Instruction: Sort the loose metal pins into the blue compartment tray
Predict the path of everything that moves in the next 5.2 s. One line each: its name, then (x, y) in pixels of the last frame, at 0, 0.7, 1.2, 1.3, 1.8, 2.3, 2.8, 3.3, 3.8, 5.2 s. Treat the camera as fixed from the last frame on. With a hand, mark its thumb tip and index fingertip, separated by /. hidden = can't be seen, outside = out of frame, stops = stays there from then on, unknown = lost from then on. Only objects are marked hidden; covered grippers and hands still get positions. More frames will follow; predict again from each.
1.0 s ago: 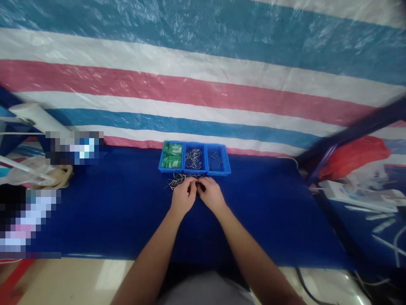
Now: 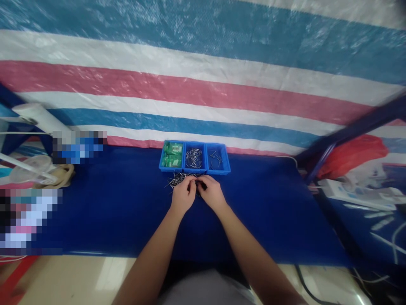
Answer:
right hand: (201, 184)/(194, 180) (200, 184)/(194, 181) (202, 181)/(197, 177) (201, 181)/(198, 177) (199, 181)/(199, 177) (196, 183)/(196, 178) (200, 180)/(199, 172) (199, 180)/(196, 178) (199, 179)/(197, 177) (199, 180)/(196, 183)

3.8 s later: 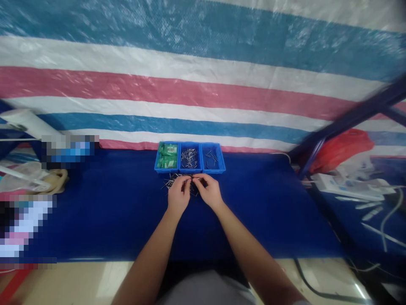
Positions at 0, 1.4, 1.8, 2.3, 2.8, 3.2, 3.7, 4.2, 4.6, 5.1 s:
right hand: (195, 178)/(193, 176) (194, 179)/(192, 182) (196, 177)/(194, 183) (192, 181)/(189, 180) (194, 179)/(191, 177) (193, 181)/(190, 180) (196, 177)/(196, 176) (195, 178)/(194, 182) (197, 176)/(196, 189) (194, 179)/(192, 183)

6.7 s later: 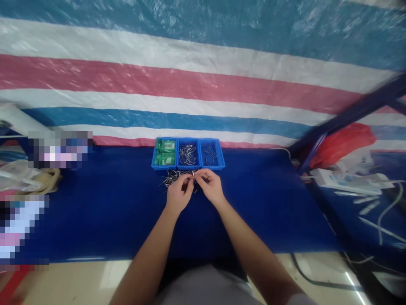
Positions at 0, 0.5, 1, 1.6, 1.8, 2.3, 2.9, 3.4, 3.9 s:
right hand: (195, 176)/(194, 173) (194, 176)/(194, 171) (194, 176)/(194, 174) (197, 173)/(198, 171) (197, 173)/(197, 163) (192, 183)/(187, 181) (193, 182)/(188, 180) (196, 179)/(189, 176) (195, 175)/(199, 169)

